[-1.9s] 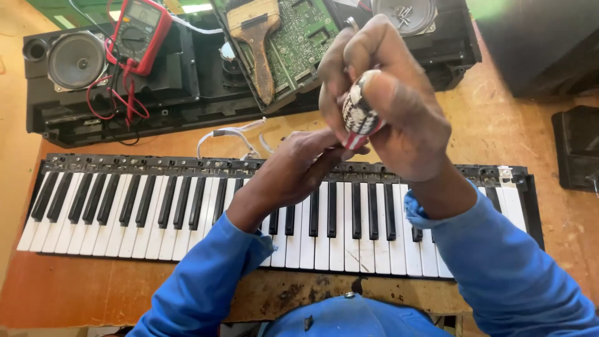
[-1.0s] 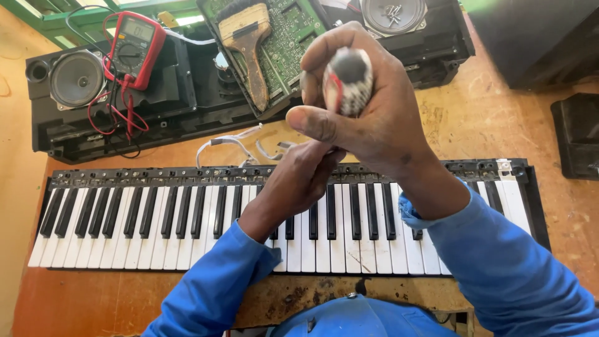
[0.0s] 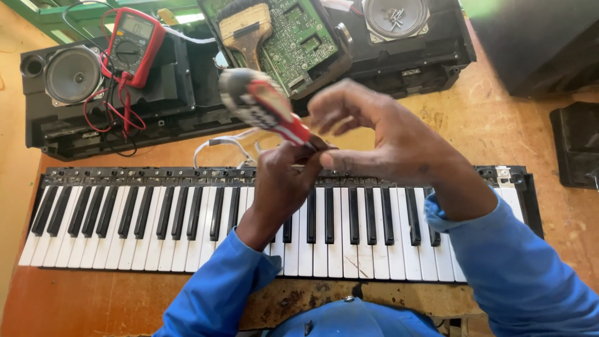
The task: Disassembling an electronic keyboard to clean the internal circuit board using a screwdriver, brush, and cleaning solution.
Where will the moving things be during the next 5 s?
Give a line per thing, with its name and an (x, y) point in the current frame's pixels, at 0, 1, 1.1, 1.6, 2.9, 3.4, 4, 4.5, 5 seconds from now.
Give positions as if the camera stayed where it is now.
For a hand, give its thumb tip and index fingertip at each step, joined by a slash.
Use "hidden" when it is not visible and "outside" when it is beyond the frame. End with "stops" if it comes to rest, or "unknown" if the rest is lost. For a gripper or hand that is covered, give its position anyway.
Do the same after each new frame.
stars-and-stripes screwdriver: (281, 122) (211, 168) (204, 166) (226, 150) (249, 142) (320, 146) (283, 139) (272, 126) (288, 110)
left hand: (327, 154)/(322, 146) (272, 179)/(278, 186) (262, 178)/(269, 181) (273, 162)/(275, 163) (288, 163)/(289, 163) (317, 166)/(312, 169) (291, 167)/(295, 167) (292, 162)/(291, 156) (303, 160)/(280, 160)
right hand: (322, 164)/(313, 119) (394, 10)/(398, 13) (398, 10)/(398, 13) (401, 146)/(396, 135) (340, 209)/(340, 174) (298, 83)/(278, 161) (233, 94)/(236, 99) (230, 69)/(225, 71) (202, 121)/(237, 83)

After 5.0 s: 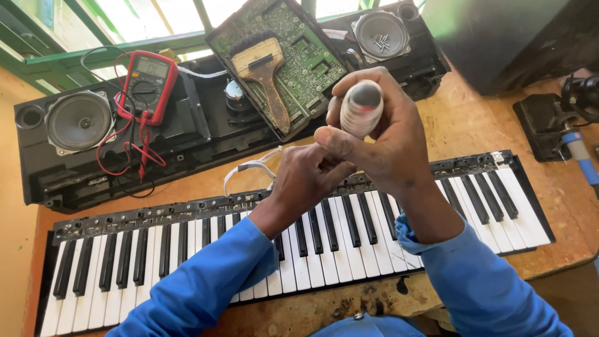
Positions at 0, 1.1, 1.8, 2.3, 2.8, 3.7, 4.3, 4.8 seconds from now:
stars-and-stripes screwdriver: (358, 120) (326, 130) (299, 119) (275, 123) (278, 128) (279, 126) (284, 125) (273, 123)
left hand: (356, 166)/(331, 170) (348, 164)/(335, 164) (334, 154)/(326, 155) (314, 156)/(309, 160) (321, 162)/(315, 165) (315, 161)/(307, 169) (313, 160)/(308, 167) (301, 152)/(300, 163)
right hand: (317, 133)/(337, 99) (349, 142)/(388, 164) (339, 186)/(336, 181) (352, 161)/(352, 157) (382, 70)/(384, 64) (376, 285)/(339, 215) (382, 280)/(349, 226) (327, 198)/(346, 175)

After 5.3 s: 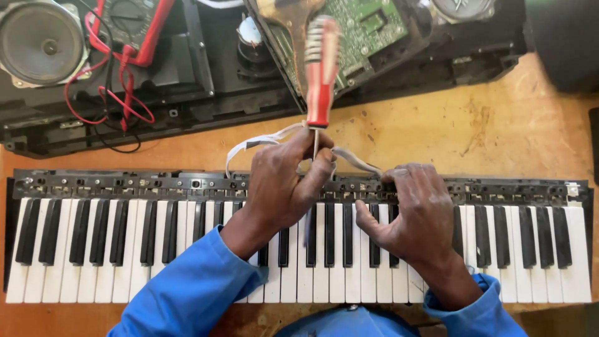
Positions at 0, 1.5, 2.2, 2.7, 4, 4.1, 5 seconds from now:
stars-and-stripes screwdriver: (318, 103) outside outside outside outside outside outside
keyboard keybed assembly: (298, 239) (385, 281) outside outside outside hidden outside
one-octave section of piano keys: (526, 243) outside outside outside hidden hidden hidden
left hand: (330, 152)/(330, 149) (386, 246)/(356, 189) (387, 309)/(360, 240) (398, 315)/(374, 250) (557, 299)/(596, 274) (539, 282)/(593, 264) (547, 283)/(570, 284)
right hand: (360, 204)/(383, 181) outside outside (575, 270)/outside (569, 274)/outside (569, 278)/outside (566, 284)/outside

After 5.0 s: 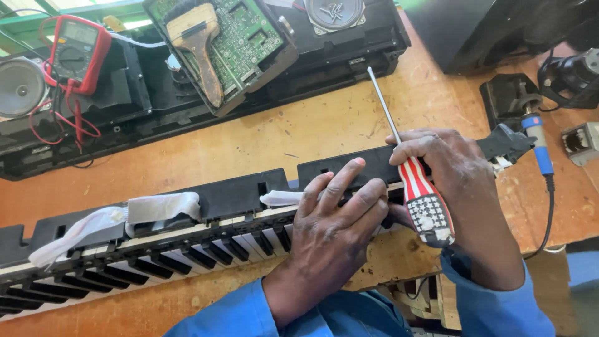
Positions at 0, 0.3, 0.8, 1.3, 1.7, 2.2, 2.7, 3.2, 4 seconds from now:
stars-and-stripes screwdriver: (412, 173) (401, 155) (402, 174) (546, 164) (535, 154) (528, 149) (524, 146) (520, 143) (520, 139)
keyboard keybed assembly: (220, 229) (215, 215) (218, 222) (232, 222) (235, 220) (238, 215) (240, 206) stops
one-octave section of piano keys: hidden (474, 163) (446, 178) (420, 192) (418, 193) (411, 185) (405, 179) (410, 181) (406, 178)
left hand: (370, 208)/(385, 205) (371, 247)/(370, 253) (374, 169)/(347, 157) (381, 189)/(350, 177) (380, 187)/(339, 165) (381, 187)/(350, 169) (375, 170)/(340, 158) (380, 196)/(348, 168) (366, 187)/(344, 148)
right hand: (376, 203)/(395, 163) (387, 167)/(388, 148) (364, 213)/(386, 167) (489, 152)/(538, 147) (471, 145)/(527, 144) (469, 142)/(522, 139) (470, 140)/(519, 133) (468, 142)/(515, 132) (472, 134)/(517, 129)

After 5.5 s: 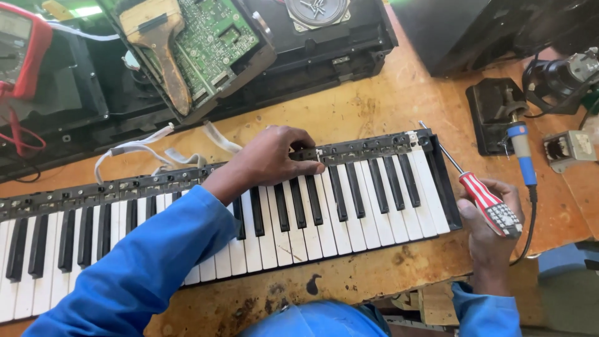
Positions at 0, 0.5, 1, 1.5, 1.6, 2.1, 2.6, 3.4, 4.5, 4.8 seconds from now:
stars-and-stripes screwdriver: (475, 187) (481, 192) (462, 188) (453, 177) (452, 175) (434, 109) stops
one-octave section of piano keys: (382, 192) (382, 195) (382, 195) (382, 195) (382, 195) (382, 195) (382, 196) (391, 197) (395, 201) (396, 197)
left hand: (324, 169)/(312, 154) (330, 164)/(328, 145) (329, 166)/(331, 145) (326, 166)/(327, 144) (326, 167)/(328, 145) (326, 169)/(326, 150) (330, 175)/(329, 152) (360, 268)/(354, 161) stops
right hand: (462, 199)/(479, 182) (470, 197)/(494, 199) (445, 215)/(471, 185) (450, 196)/(462, 187) (451, 195)/(466, 185) (410, 195)/(422, 187) (411, 196)/(433, 188) (430, 219)/(439, 193) (425, 140)/(415, 137) (423, 138)/(416, 141)

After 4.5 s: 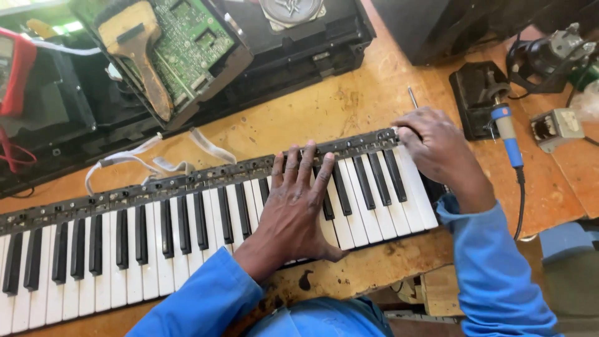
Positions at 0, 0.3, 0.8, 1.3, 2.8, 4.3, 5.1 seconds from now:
one-octave section of piano keys: (374, 192) (374, 187) (373, 187) (372, 188) (372, 187) (356, 192) (353, 194)
left hand: (350, 264)/(330, 155) (349, 263)/(329, 154) (351, 263)/(328, 154) (351, 262)/(328, 154) (353, 262)/(329, 154) (316, 155)/(313, 138) (312, 152)/(310, 137)
right hand: (400, 129)/(392, 127) (399, 127)/(393, 130) (411, 128)/(394, 120) (414, 142)/(395, 128) (404, 131)/(394, 129) (369, 151)/(373, 131) (371, 127)/(364, 135)

